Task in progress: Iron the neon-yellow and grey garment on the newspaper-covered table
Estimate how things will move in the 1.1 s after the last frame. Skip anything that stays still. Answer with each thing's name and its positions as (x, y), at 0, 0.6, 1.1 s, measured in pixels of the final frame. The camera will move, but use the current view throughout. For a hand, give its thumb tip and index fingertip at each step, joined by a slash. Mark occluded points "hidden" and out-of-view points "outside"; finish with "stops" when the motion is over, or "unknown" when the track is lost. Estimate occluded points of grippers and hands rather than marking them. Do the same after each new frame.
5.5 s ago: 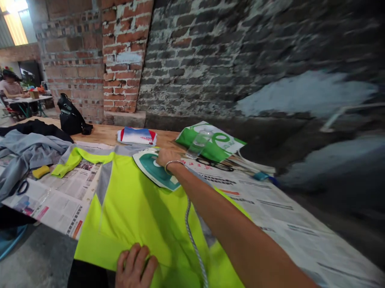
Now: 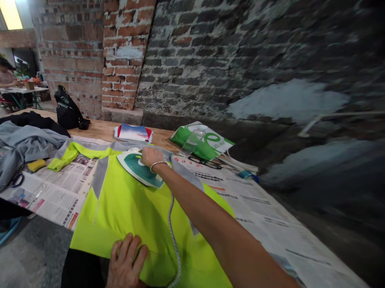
white and teal iron: (140, 168) (161, 190) (156, 208)
right hand: (144, 158)/(144, 155) (165, 179)/(165, 175) (163, 197)/(160, 194)

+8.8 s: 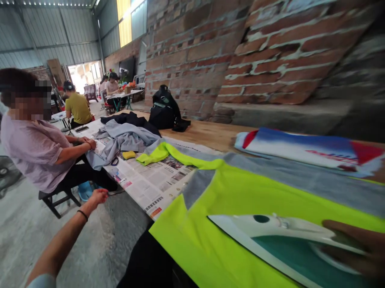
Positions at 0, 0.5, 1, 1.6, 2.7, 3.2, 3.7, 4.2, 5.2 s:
white and teal iron: hidden hidden (324, 232) (326, 203) (367, 222) (321, 278) (361, 212) (318, 285) (330, 240)
left hand: (105, 186)/(104, 187) (119, 215)/(118, 216) (161, 218)/(163, 213) (188, 208)/(190, 200) (183, 205)/(189, 200) (178, 204)/(188, 199) (182, 204)/(187, 199) stops

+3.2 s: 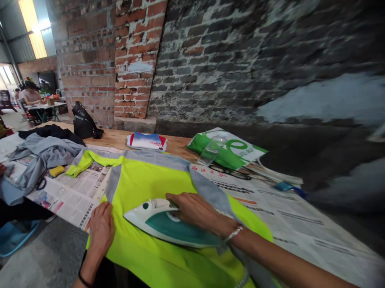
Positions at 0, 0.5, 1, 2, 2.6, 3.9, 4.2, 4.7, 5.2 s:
white and teal iron: (171, 223) (171, 177) (172, 229) (168, 197) (172, 198) (172, 189) (173, 187) (175, 227) (171, 186)
right hand: (173, 211)/(169, 207) (174, 168)/(176, 164) (178, 216)/(174, 212) (171, 189)/(170, 185) (176, 187)/(174, 183) (176, 178)/(176, 174) (176, 176)/(176, 173) (182, 216)/(180, 213) (172, 171)/(172, 169)

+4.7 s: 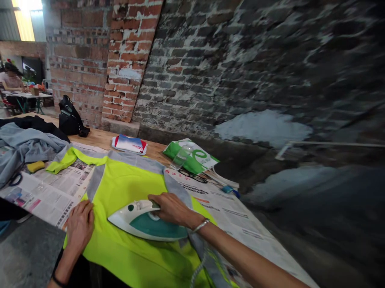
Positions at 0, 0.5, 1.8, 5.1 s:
white and teal iron: (148, 222) (148, 185) (149, 200) (140, 192)
right hand: (155, 211)/(153, 209) (150, 172)/(149, 170) (149, 186)/(148, 187) (144, 185)/(143, 181)

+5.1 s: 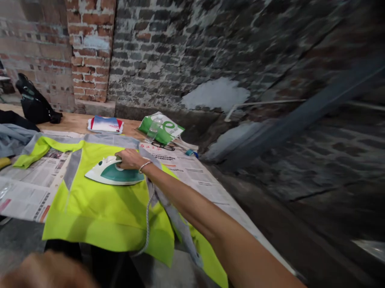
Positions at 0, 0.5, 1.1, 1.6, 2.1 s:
white and teal iron: (115, 172) (112, 169) (115, 178) (122, 163) (123, 178)
right hand: (118, 165)/(117, 162) (117, 158)/(116, 155) (118, 170)/(117, 166) (124, 155)/(125, 151) (124, 169)/(124, 167)

